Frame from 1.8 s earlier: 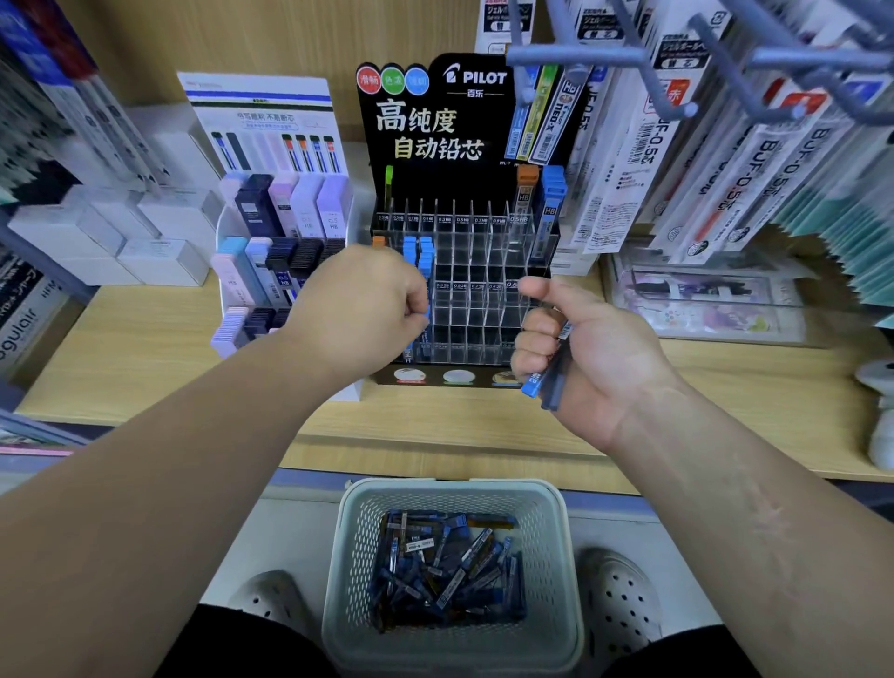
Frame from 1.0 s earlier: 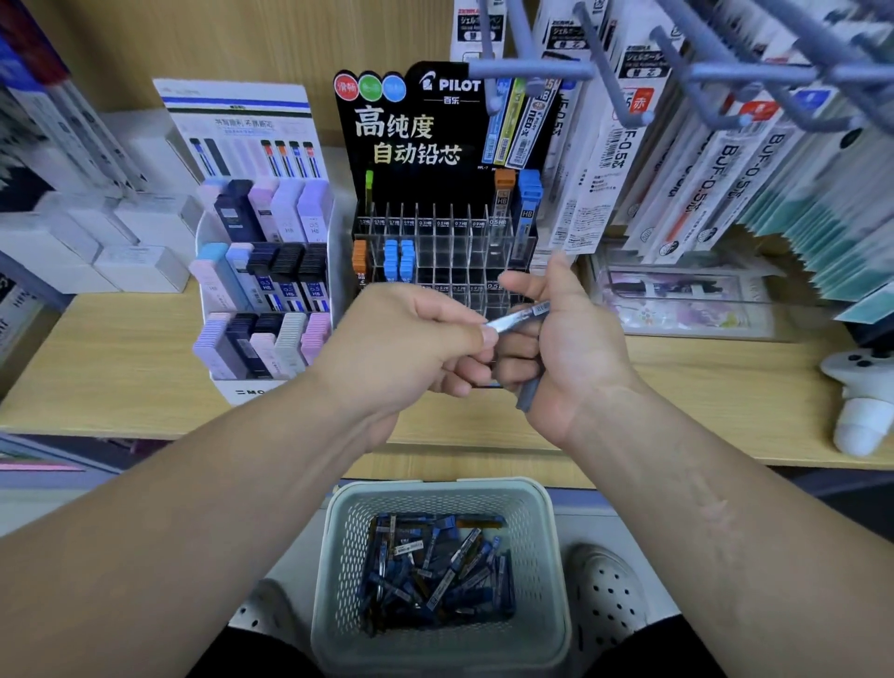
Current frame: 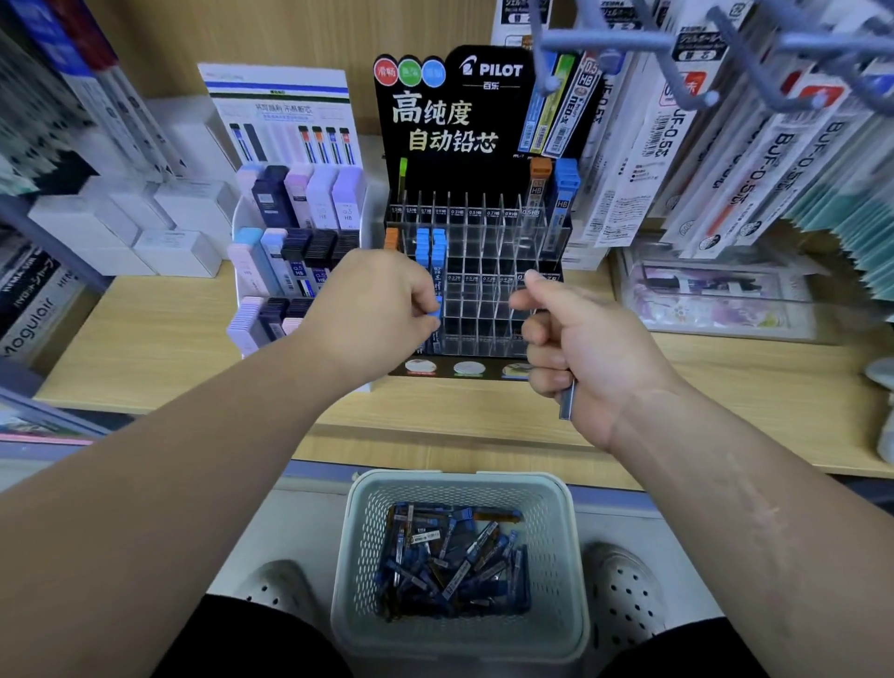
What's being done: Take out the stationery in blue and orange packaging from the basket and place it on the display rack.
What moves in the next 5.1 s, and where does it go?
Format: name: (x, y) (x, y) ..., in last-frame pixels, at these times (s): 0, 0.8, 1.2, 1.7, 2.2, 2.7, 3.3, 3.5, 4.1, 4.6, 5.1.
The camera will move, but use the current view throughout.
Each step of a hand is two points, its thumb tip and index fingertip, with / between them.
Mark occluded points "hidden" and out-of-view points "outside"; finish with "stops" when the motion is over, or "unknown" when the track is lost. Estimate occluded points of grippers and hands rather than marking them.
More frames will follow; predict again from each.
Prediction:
pale green plastic basket: (458, 566) (458, 566) (458, 566) (458, 566) (458, 566) (458, 566) (454, 556) (455, 551) stops
slim blue-capped lead case: (567, 396) (549, 330) (474, 301) (441, 321) (442, 328) (440, 328) (440, 328) (440, 328) hidden hidden hidden
bunch of blue and orange lead cases: hidden hidden hidden hidden hidden hidden hidden hidden hidden (447, 557) (416, 554)
left hand: (433, 317)/(429, 322) (527, 367)/(528, 383) (444, 330)/(448, 346) (336, 369)/(320, 306) (329, 359)/(322, 298) (299, 401)/(280, 379) (356, 543)/(353, 542) (362, 545)/(355, 554) stops
right hand: (524, 273)/(512, 301) (555, 286)/(547, 254) (493, 277)/(496, 263) (442, 308)/(439, 302) (445, 327)/(439, 328) (480, 459)/(479, 463) (460, 532)/(490, 554) (450, 528)/(480, 559) (446, 544)/(468, 541) (457, 537)/(467, 527) (373, 548)/(417, 545)

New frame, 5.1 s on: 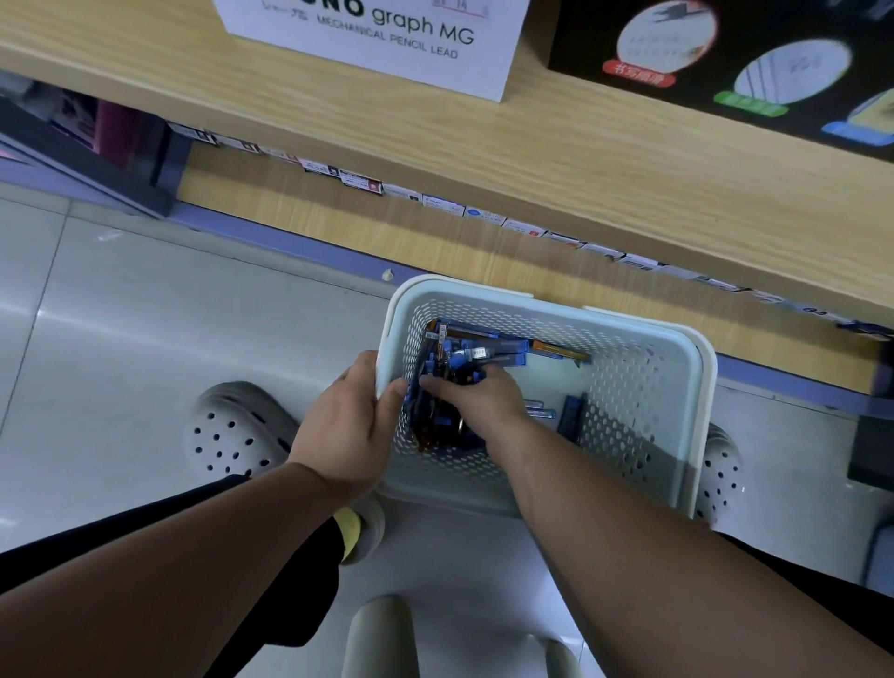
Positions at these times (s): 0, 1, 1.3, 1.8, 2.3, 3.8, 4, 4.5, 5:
bunch of blue and orange lead cases: (458, 384) (446, 375) (447, 373) (445, 377) (458, 400) (724, 476) outside hidden hidden
slim orange-capped lead case: hidden hidden hidden hidden hidden (628, 457) (891, 585) hidden hidden
left hand: (402, 380)/(393, 380) (403, 379)/(392, 382) (402, 380)/(395, 378) (401, 380)/(393, 382) (402, 381)/(393, 380) (640, 595)/(599, 599) outside unknown
right hand: (411, 374)/(456, 371) (417, 380)/(461, 373) (411, 384)/(433, 374) (405, 389)/(414, 379) (420, 399)/(422, 386) (648, 418)/(649, 423) outside/(843, 475) unknown

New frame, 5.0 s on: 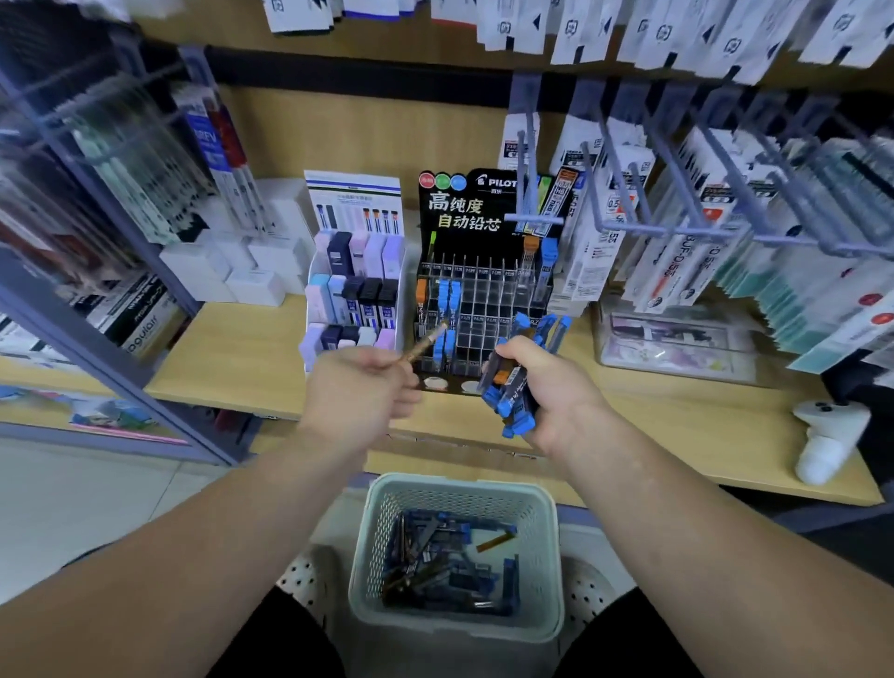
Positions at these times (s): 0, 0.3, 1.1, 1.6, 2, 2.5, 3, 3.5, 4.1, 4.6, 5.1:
bunch of blue and orange lead cases: (521, 377) (514, 363) (513, 351) (514, 355) (511, 354) (509, 356) (502, 357) (495, 363) (500, 355) (508, 354) (524, 357)
slim orange-capped lead case: (425, 344) (404, 300) (412, 302) (419, 300) (420, 299) (419, 300) (421, 298) (421, 293) stops
slim blue-capped lead case: hidden hidden hidden hidden hidden hidden (473, 345) (463, 363) (472, 349) (452, 319) (449, 331)
slim orange-capped lead case: hidden hidden (502, 346) (501, 352) (498, 353) (497, 353) (491, 356) (476, 374) (489, 351) (496, 347) (510, 355)
left hand: (403, 371)/(409, 369) (379, 310)/(380, 304) (403, 287)/(414, 281) (412, 285)/(425, 275) (412, 280)/(423, 271) (410, 285)/(422, 275) (428, 292)/(429, 284) (488, 326)/(492, 316) (474, 331)/(479, 327) (452, 296)/(457, 298) (454, 320)/(449, 314)
right hand: (491, 350)/(491, 358) (486, 338)/(485, 350) (485, 326)/(485, 333) (483, 329)/(480, 337) (480, 329)/(477, 335) (479, 332)/(475, 337) (471, 339)/(472, 342) (457, 353)/(456, 339) (467, 337)/(463, 328) (476, 330)/(475, 322) (490, 332)/(489, 325)

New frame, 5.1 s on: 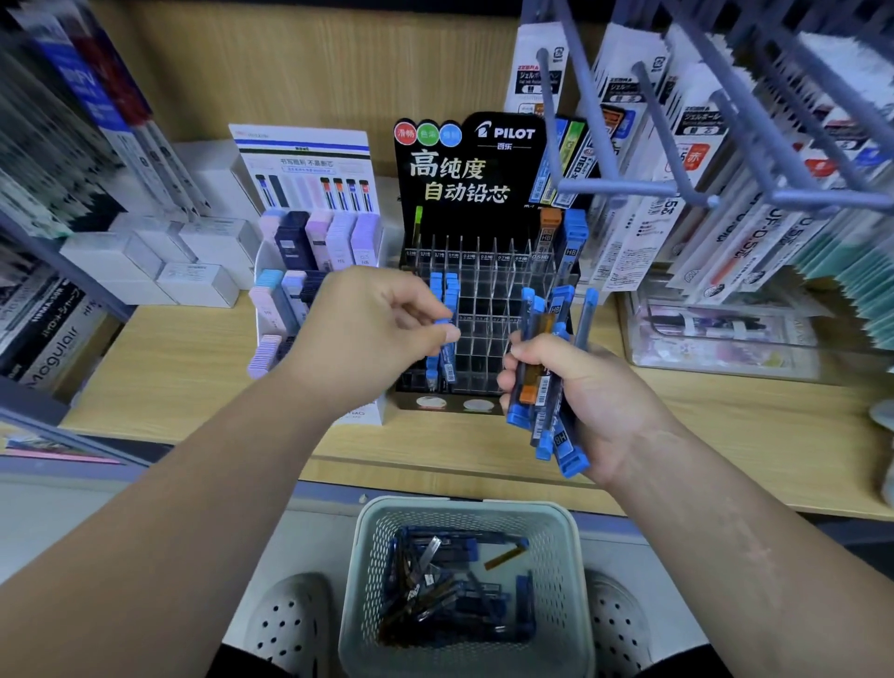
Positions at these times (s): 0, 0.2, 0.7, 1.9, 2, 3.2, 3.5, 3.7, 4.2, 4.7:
bunch of blue and orange lead cases: (550, 380) (552, 378) (557, 379) (533, 394) (538, 392) (575, 388) (573, 387) (567, 389) (582, 380) (582, 378)
slim blue-capped lead case: (447, 355) (447, 364) (448, 377) hidden hidden (447, 372) stops
slim blue-capped lead case: hidden hidden (532, 328) (479, 347) (483, 344) (456, 276) hidden hidden hidden hidden
slim blue-capped lead case: hidden hidden hidden (498, 354) (505, 351) (547, 345) (544, 344) (536, 348) (535, 313) (536, 307)
slim orange-capped lead case: (531, 377) (533, 377) (538, 379) (515, 385) (521, 383) (556, 377) (554, 379) (548, 382) (563, 364) (561, 354)
left hand: (452, 329)/(446, 322) (453, 346)/(444, 345) (458, 364)/(449, 363) (471, 307)/(471, 318) (473, 302)/(469, 316) (473, 274)/(470, 274) (496, 252)/(488, 268) (537, 302)/(542, 312) (526, 278)/(532, 281) (520, 263)/(520, 266)
right hand: (503, 347)/(501, 336) (505, 345)/(502, 334) (512, 348)/(509, 335) (478, 384)/(471, 373) (484, 378)/(474, 367) (521, 370)/(516, 355) (518, 370)/(514, 354) (511, 372)/(505, 356) (528, 339)/(515, 339) (535, 318)/(527, 339)

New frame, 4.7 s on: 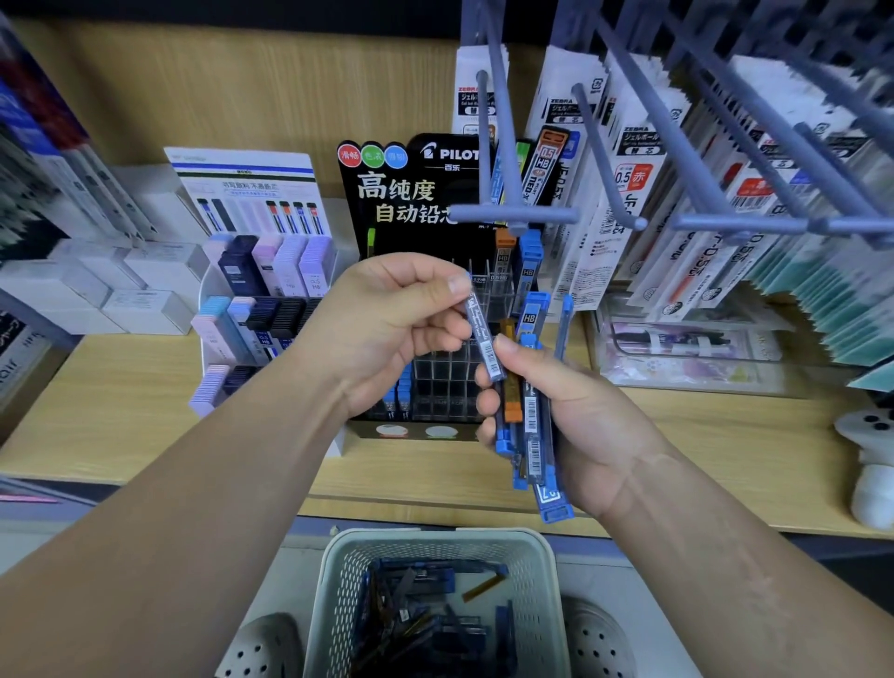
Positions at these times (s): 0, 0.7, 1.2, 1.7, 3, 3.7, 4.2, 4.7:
bunch of blue and orange lead cases: (534, 405) (528, 411) (534, 410) (521, 415) (480, 380) (474, 382) (496, 384) (508, 386)
slim blue-capped lead case: (482, 333) (421, 312) (423, 317) hidden (422, 313) stops
slim orange-capped lead case: (511, 380) (507, 384) (511, 382) (490, 394) (419, 383) (320, 339) (356, 366) (359, 371)
left hand: (468, 286)/(470, 289) (422, 289)/(420, 288) (425, 304)/(428, 301) (489, 335)/(486, 345) (418, 431)/(432, 353) (326, 322)/(328, 289) (360, 342)/(365, 334) (359, 350)/(362, 345)
right hand: (483, 343)/(477, 366) (476, 359)/(481, 374) (478, 358)/(485, 369) (457, 372)/(460, 373) (426, 339)/(436, 332) (418, 345)/(424, 345) (442, 340)/(443, 345) (454, 342)/(457, 348)

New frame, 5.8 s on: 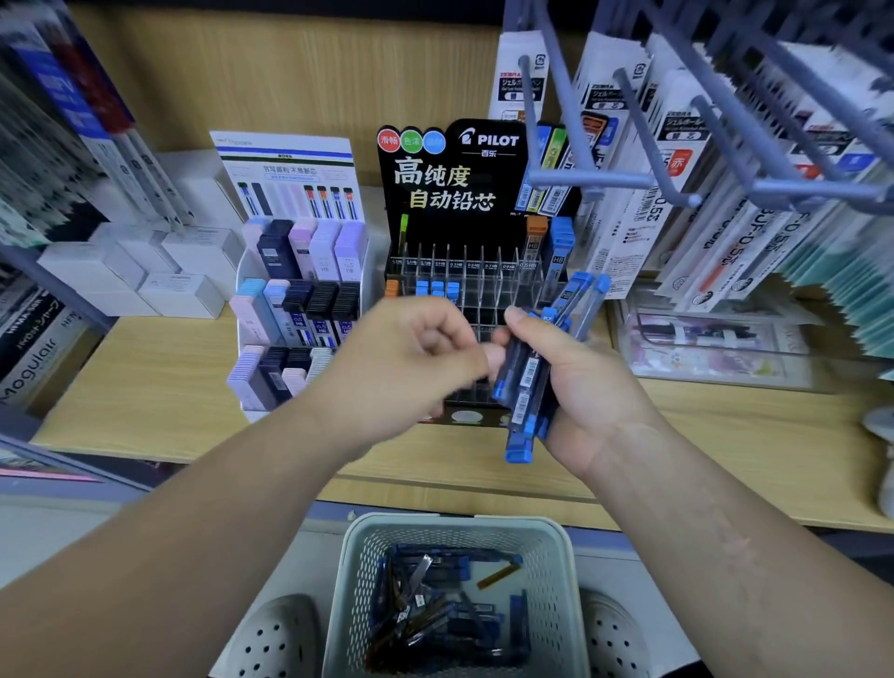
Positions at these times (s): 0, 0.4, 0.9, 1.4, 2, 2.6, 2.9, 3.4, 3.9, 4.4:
bunch of blue and orange lead cases: (542, 363) (567, 353) (585, 351) (624, 383) (640, 381) (655, 377) (662, 375) (663, 372) (652, 361) (622, 367)
wide blue lead case: (522, 417) (530, 394) (520, 381) (548, 365) (520, 272) (566, 245) (577, 244) (558, 271) (564, 264) (564, 264)
slim blue-capped lead case: hidden hidden hidden (576, 408) (592, 409) (606, 408) (613, 407) (612, 406) (611, 385) (548, 398)
left hand: (498, 351)/(474, 360) (535, 396)/(509, 370) (499, 405)/(505, 381) (515, 352)/(524, 338) (492, 255)/(497, 237) (563, 213)/(568, 208) (568, 204)/(573, 221) (555, 247)/(557, 236) (599, 409)/(603, 409) (511, 425)/(512, 410)
right hand: (497, 312)/(497, 328) (533, 297)/(528, 310) (563, 293)/(553, 306) (596, 335)/(601, 347) (612, 333)/(618, 341) (625, 325)/(637, 335) (635, 323)/(642, 335) (633, 321)/(639, 330) (624, 313)/(629, 327) (595, 313)/(597, 330)

